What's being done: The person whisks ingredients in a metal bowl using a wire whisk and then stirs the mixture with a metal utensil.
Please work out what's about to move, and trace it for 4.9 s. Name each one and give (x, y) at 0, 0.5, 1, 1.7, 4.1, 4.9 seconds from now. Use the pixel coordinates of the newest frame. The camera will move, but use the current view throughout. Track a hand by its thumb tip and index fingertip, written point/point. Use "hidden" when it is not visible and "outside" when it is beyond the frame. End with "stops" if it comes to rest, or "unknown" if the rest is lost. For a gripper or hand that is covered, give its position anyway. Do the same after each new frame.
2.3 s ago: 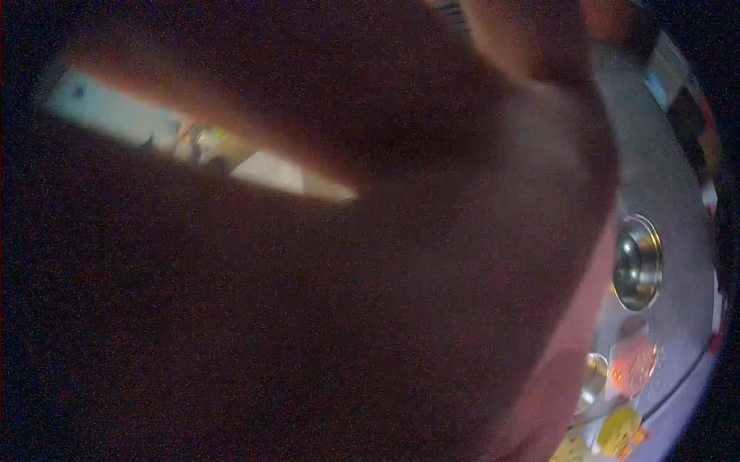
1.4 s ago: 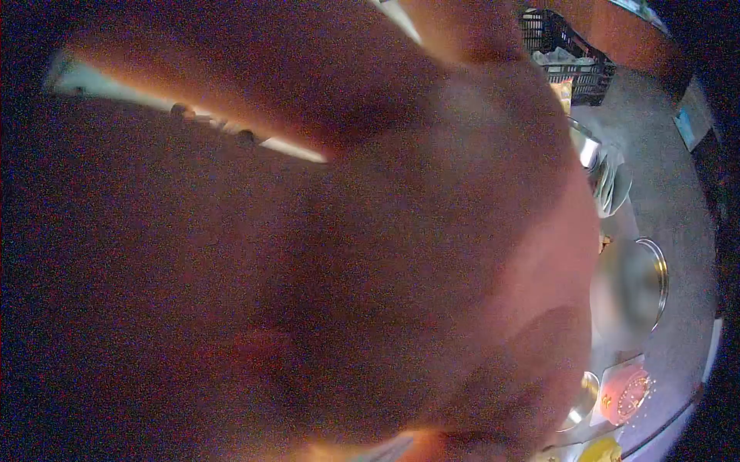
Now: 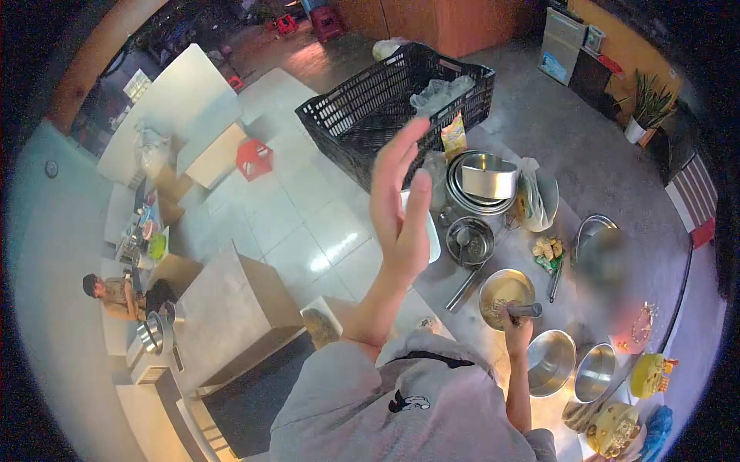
wire whisk: (515, 310) (511, 304) (525, 294) (520, 271) (552, 310) (521, 268)
left hand: (425, 175)/(412, 131) (518, 227)/(520, 204) (536, 309)/(545, 291) (535, 272)/(531, 274) (568, 252)/(549, 269) (515, 228)/(503, 247)
right hand: (506, 313)/(511, 309) (503, 309)/(510, 306) (503, 308)/(519, 296) (513, 305)/(526, 295) (523, 330)/(518, 329) (547, 317)/(527, 325)

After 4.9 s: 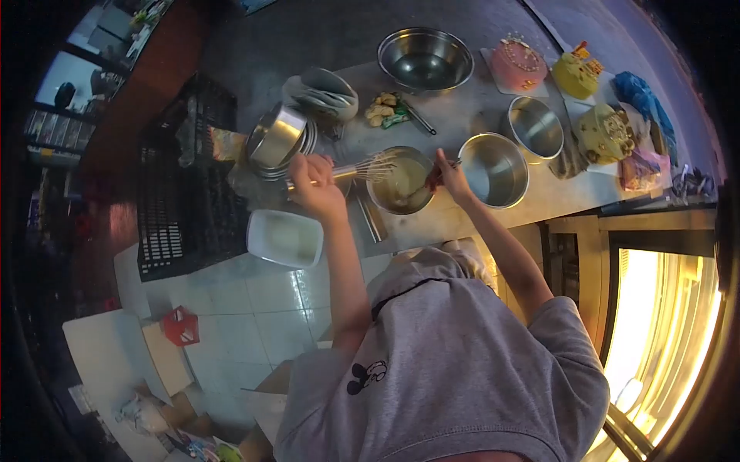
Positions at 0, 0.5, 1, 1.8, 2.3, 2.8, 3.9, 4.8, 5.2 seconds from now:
wire whisk: (347, 172) (341, 187) (339, 188) (329, 197) (327, 193) (323, 196) (348, 190) (343, 196) (339, 194)
left hand: (296, 160)/(313, 182) (295, 178)/(307, 201) (292, 180)/(308, 203) (285, 190)/(302, 209) (284, 187)/(300, 208) (272, 198)/(289, 214) (309, 184)/(321, 205) (304, 188)/(317, 208) (298, 188)/(313, 208)
right hand: (440, 152)/(435, 176) (454, 142)/(445, 166) (453, 147)/(444, 167) (439, 149)/(439, 169) (446, 142)/(439, 161) (421, 151)/(426, 174) (450, 150)/(445, 171) (451, 146)/(442, 166) (436, 150)/(437, 173)

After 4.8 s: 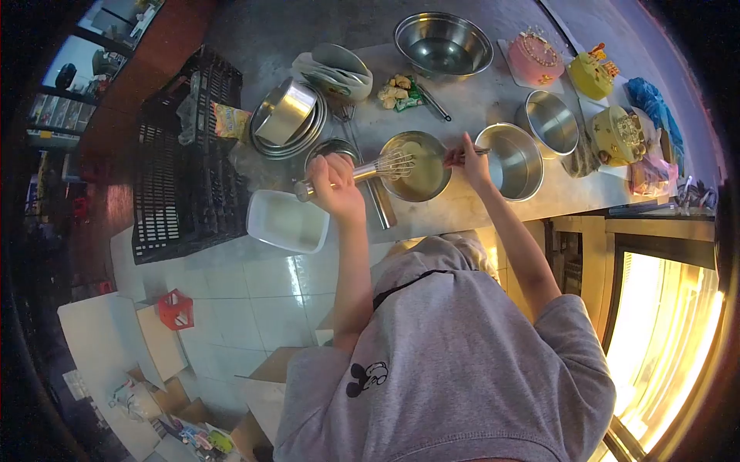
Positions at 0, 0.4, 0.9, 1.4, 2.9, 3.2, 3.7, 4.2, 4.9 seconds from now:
wire whisk: (362, 173) (358, 171) (363, 171) (366, 170) (393, 185) (393, 183) (391, 177) (387, 179) (376, 165)
long metal stirring utensil: (443, 158) (445, 155) (447, 154) (447, 157) (452, 165) (452, 152) (448, 156) (434, 152) (431, 149)
left hand: (319, 162)/(332, 185) (313, 161)/(328, 186) (323, 158)/(333, 184) (336, 156)/(341, 181) (353, 170)/(364, 200) (351, 169)/(363, 195) (348, 164)/(364, 191) (344, 170)/(359, 196) (338, 155)/(353, 180)
right hand: (470, 133)/(460, 153) (455, 135)/(454, 159) (468, 132)/(460, 151) (475, 134)/(467, 154) (451, 129)/(454, 152) (453, 123)/(455, 146) (448, 133)/(448, 152) (438, 123)/(423, 139) (418, 132)/(428, 137)

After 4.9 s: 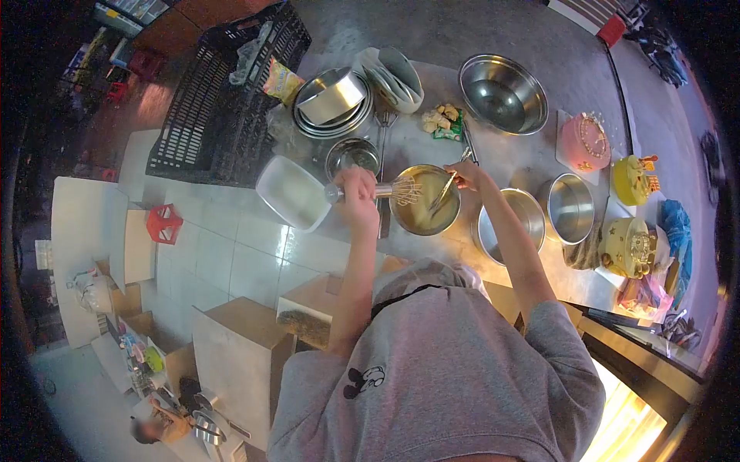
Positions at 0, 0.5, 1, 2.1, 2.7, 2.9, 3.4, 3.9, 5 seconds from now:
wire whisk: (380, 191) (390, 172) (398, 158) (424, 175) (426, 174) (427, 173) (425, 164) stops
long metal stirring utensil: (447, 186) (452, 179) (458, 167) (475, 174) (477, 176) (477, 178) (476, 177) (479, 171) (477, 181)
metal bowl of yellow batter: (424, 200) (434, 187) (442, 174) (452, 177) stops
left hand: (352, 169)/(356, 195) (366, 152)/(365, 177) (374, 138)/(373, 164) (391, 151)/(394, 176) (392, 148)/(395, 175) (395, 146)/(396, 173) (395, 135)/(398, 160) stops
right hand: (443, 166)/(450, 174) (451, 153)/(455, 160) (462, 144)/(465, 148) (502, 152)/(492, 175) (501, 152)/(491, 172) stops

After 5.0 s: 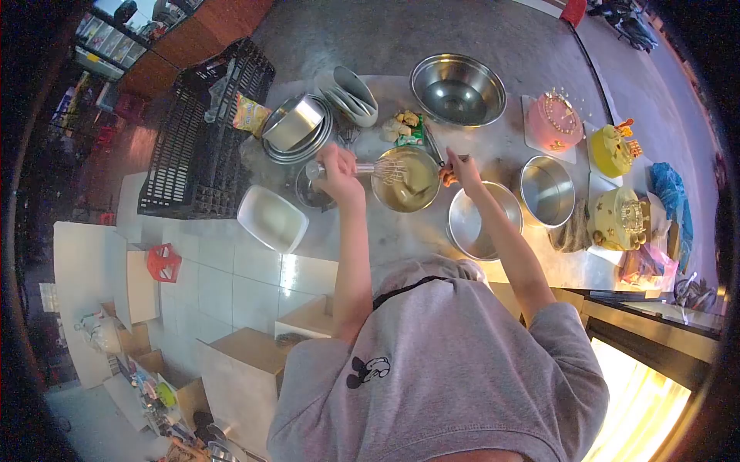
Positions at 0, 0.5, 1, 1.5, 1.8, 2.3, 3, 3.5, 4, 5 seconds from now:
long metal stirring utensil: (438, 179) (438, 180) (437, 176) (436, 167) (434, 166) (433, 165) (434, 164) (437, 161) (438, 154) (425, 166)
right hand: (453, 144)/(449, 164) (457, 145)/(452, 166) (455, 142)/(450, 162) (445, 144)/(443, 164) (460, 139)/(451, 157) (459, 141)/(450, 159) (457, 143)/(450, 161) (464, 137)/(454, 158) (473, 136)/(459, 159) (438, 150)/(438, 171)

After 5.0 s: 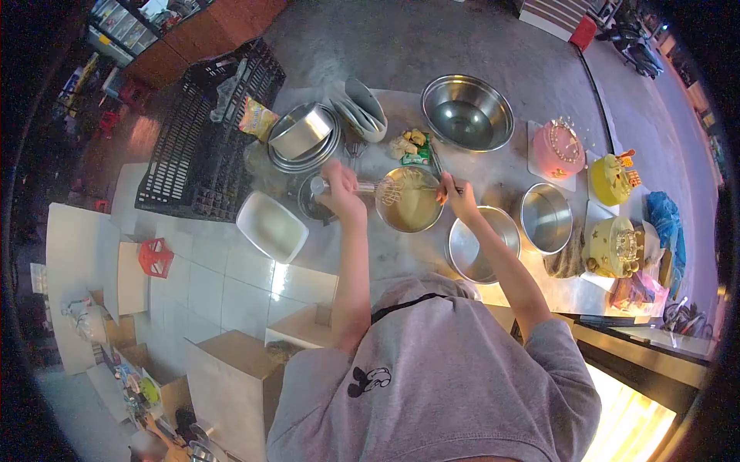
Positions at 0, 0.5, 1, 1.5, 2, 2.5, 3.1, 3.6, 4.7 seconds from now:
long metal stirring utensil: (431, 188) (426, 181) (440, 190) (439, 195) (438, 192) (439, 197) (442, 198) (446, 201) (434, 202)
left hand: (336, 162)/(339, 187) (339, 163)/(343, 187) (345, 161)/(346, 182) (340, 161)/(342, 183) (342, 165)/(342, 184) (340, 166)/(343, 189) (342, 165)/(343, 189) (315, 171)/(324, 193) (294, 189)/(307, 204)
right hand: (446, 174)/(443, 194) (430, 174)/(429, 184) (458, 170)/(452, 192) (458, 167)/(451, 187) (458, 170)/(451, 189) (461, 174)/(453, 192) (463, 170)/(456, 190) (466, 173)/(460, 197) (464, 187)/(451, 214)

